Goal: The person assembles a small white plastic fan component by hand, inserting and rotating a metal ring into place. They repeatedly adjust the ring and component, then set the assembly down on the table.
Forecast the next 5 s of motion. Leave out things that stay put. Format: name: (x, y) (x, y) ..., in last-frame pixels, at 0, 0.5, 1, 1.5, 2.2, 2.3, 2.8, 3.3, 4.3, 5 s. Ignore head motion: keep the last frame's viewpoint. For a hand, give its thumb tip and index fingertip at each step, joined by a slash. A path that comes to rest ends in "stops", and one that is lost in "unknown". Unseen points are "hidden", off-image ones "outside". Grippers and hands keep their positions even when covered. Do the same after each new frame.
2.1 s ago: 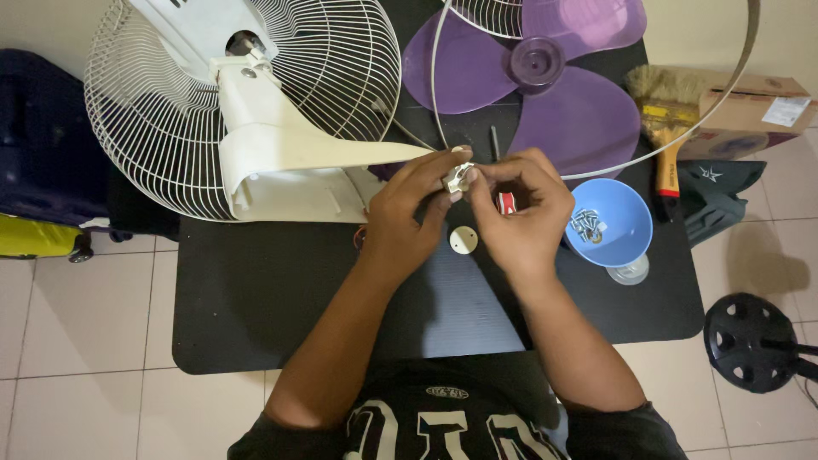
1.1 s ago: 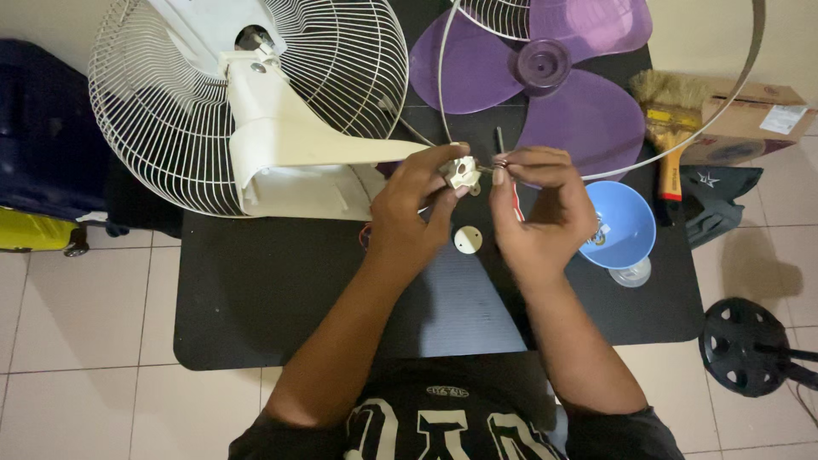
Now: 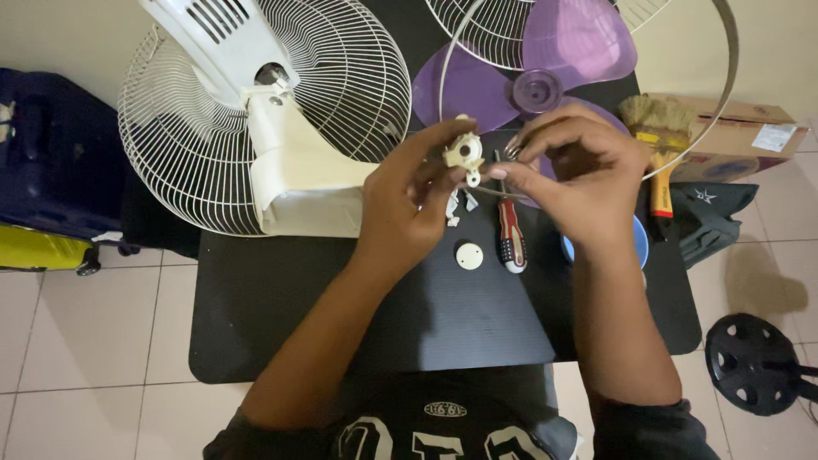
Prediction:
small white plastic fan component: (465, 153) (468, 162) (469, 168) (459, 182) (458, 184) (459, 184) (465, 178) (468, 182) (461, 187) (463, 178)
coiled metal spring ring: (513, 151) (485, 165) (478, 169) (463, 178) (461, 182) (464, 183) (469, 175) (473, 182) (466, 186) (466, 174)
left hand: (461, 170)/(464, 122) (466, 181)/(471, 135) (466, 182)/(477, 142) (460, 180)/(462, 162) (454, 181)/(458, 162) (460, 183)/(460, 161) (473, 197)/(467, 149) (474, 196)/(477, 151) (463, 190)/(467, 166) (461, 193)/(464, 152)
right hand: (501, 168)/(526, 152) (501, 166)/(502, 149) (490, 173)/(488, 164) (476, 188)/(479, 173) (481, 177)/(481, 161) (483, 179)/(481, 168) (493, 177)/(489, 180) (495, 176)/(494, 177) (483, 180)/(487, 184) (486, 174)/(488, 178)

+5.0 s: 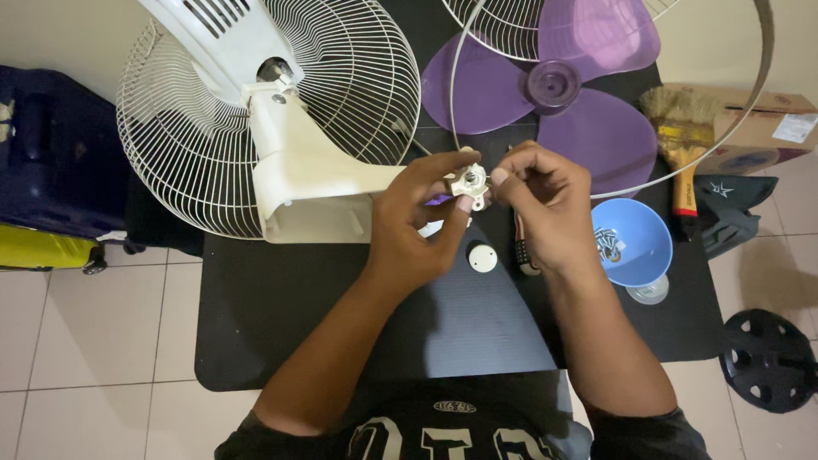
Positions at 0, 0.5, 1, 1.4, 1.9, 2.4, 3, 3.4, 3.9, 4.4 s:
small white plastic fan component: (470, 183) (469, 182) (462, 178) (460, 177) (452, 181) (457, 177) (443, 176) (450, 178) (453, 175) (463, 176)
coiled metal spring ring: (473, 176) (470, 174) (461, 173) (454, 172) (447, 186) (448, 184) (443, 183) (441, 182) (453, 184) (460, 184)
left hand: (468, 198)/(472, 155) (458, 190)/(466, 152) (455, 189)/(460, 158) (461, 195)/(441, 174) (457, 195)/(446, 155) (461, 186)/(452, 156) (448, 182)/(440, 160) (456, 186)/(454, 156) (443, 180)/(455, 137) (469, 193)/(464, 149)
right hand: (495, 176)/(497, 181) (491, 179)/(500, 185) (494, 181)/(500, 186) (483, 189)/(481, 194) (467, 197)/(467, 204) (477, 187)/(482, 192) (480, 188)/(482, 170) (479, 188)/(482, 176) (483, 187)/(480, 183) (488, 183)/(489, 184)

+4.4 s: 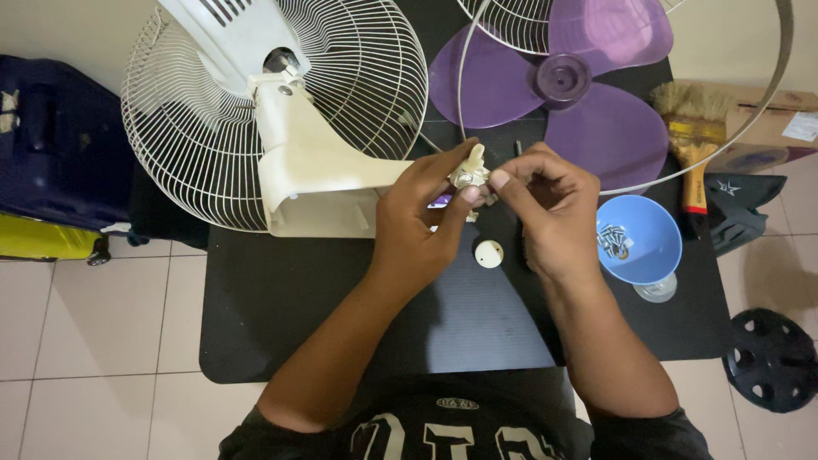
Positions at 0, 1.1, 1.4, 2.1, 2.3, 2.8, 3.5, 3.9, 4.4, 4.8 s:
small white plastic fan component: (470, 171) (469, 181) (471, 180) (492, 183) (494, 185) (479, 191) (472, 196) (466, 179) stops
coiled metal spring ring: (467, 179) (463, 183) (464, 184) (495, 167) (502, 166) (529, 184) (516, 196) (471, 183) stops
left hand: (476, 188)/(472, 143) (454, 182)/(474, 149) (468, 194)/(473, 153) (484, 211)/(487, 155) (492, 226)/(482, 156) (476, 209)/(479, 158) (461, 199)/(466, 158) (449, 188)/(451, 145) (455, 192)/(459, 152) (462, 211)/(471, 155)
right hand: (495, 178)/(496, 179) (502, 219)/(495, 185) (503, 226)/(493, 192) (515, 184)/(522, 168) (515, 188)/(524, 171) (526, 194)/(545, 191) (527, 208)/(537, 196) (503, 195)/(504, 184) (508, 197)/(500, 186) (507, 215)/(490, 188)

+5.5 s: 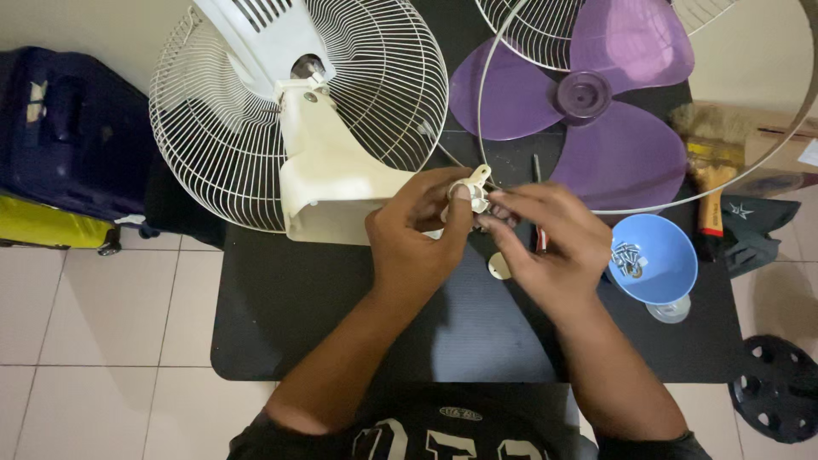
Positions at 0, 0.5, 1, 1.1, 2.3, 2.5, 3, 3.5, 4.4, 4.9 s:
small white plastic fan component: (474, 192) (473, 190) (476, 193) (478, 195) (476, 211) (475, 212) (477, 213) (471, 217) (470, 217) (480, 205)
coiled metal spring ring: (464, 194) (466, 194) (468, 197) (470, 199) (470, 218) (469, 220) (471, 220) (466, 224) (466, 224) (480, 209)
left hand: (467, 189)/(466, 169) (465, 193)/(463, 180) (466, 193)/(463, 178) (472, 195)/(469, 180) (481, 227)/(468, 203) (480, 227)/(471, 205) (482, 229)/(474, 209) (486, 230)/(460, 229) (493, 224)/(463, 223) (483, 220)/(480, 207)
right hand: (484, 219)/(500, 195) (488, 212)/(498, 199) (492, 209)/(500, 180) (495, 211)/(492, 183) (494, 229)/(491, 215) (499, 222)/(489, 210) (502, 220)/(489, 202) (492, 225)/(482, 211) (493, 221)/(481, 205) (500, 207)/(489, 192)

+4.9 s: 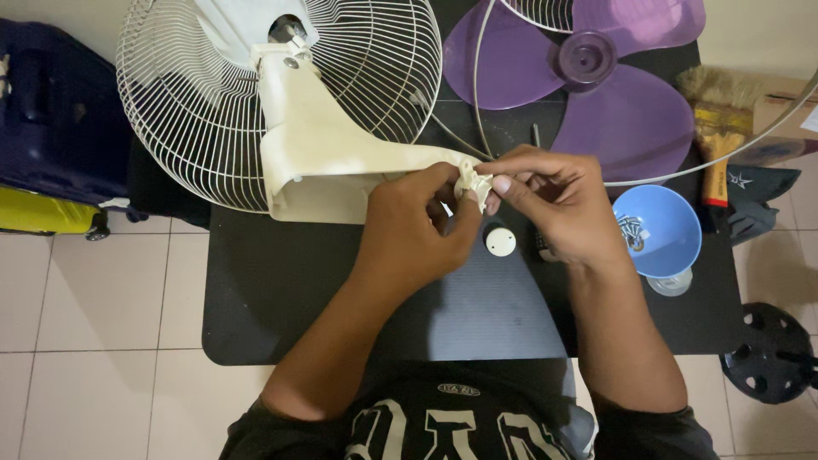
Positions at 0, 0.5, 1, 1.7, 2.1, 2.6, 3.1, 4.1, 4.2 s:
small white plastic fan component: (473, 183) (479, 182) (480, 186) (489, 185) (493, 186) (487, 190) (483, 197) (474, 192) (477, 193)
coiled metal spring ring: (473, 187) (481, 182) (482, 186) (490, 186) (493, 187) (489, 194) (486, 201) (476, 194) (478, 194)
left hand: (476, 199)/(473, 185) (473, 187)/(473, 178) (474, 192)/(475, 176) (482, 194)/(489, 173) (485, 195)/(492, 174) (478, 196)/(477, 198) (477, 209)/(469, 205) (478, 199)/(467, 200) (483, 202)/(473, 195)
right hand: (494, 185)/(483, 169) (499, 178)/(488, 161) (500, 183)/(491, 167) (508, 180)/(501, 163) (515, 182)/(509, 162) (512, 187)/(504, 172) (506, 194)/(497, 180) (498, 187)/(502, 170) (500, 187)/(502, 167)

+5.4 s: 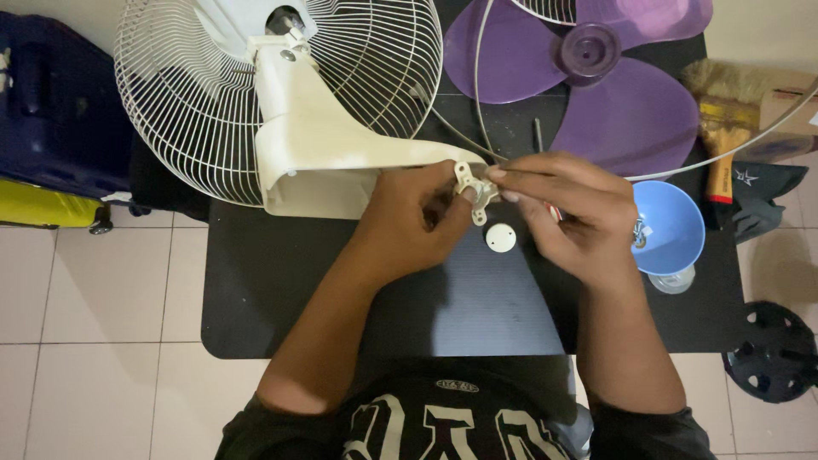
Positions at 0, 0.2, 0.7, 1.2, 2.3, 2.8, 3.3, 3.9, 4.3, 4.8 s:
small white plastic fan component: (474, 190) (469, 188) (466, 185) (463, 177) (473, 199) (480, 194) (488, 190) (484, 192) (480, 205) (488, 192)
coiled metal spring ring: (473, 192) (468, 188) (466, 185) (466, 177) (475, 210) (480, 199) (488, 192) (485, 203) (480, 207) (489, 194)
left hand: (476, 194)/(472, 195) (468, 191)/(462, 199) (468, 192)/(470, 191) (469, 182)/(477, 176) (482, 217)/(478, 206) (489, 209)/(488, 199) (477, 204)/(493, 188) (473, 203)/(489, 193) (469, 215)/(477, 211) (475, 206)/(484, 179)
right hand: (507, 192)/(500, 172) (495, 199)/(493, 170) (498, 187)/(490, 171) (493, 185)/(484, 158) (501, 206)/(495, 186) (506, 189)/(498, 177) (514, 184)/(511, 167) (506, 198)/(506, 176) (502, 201)/(498, 184) (512, 190)/(510, 165)

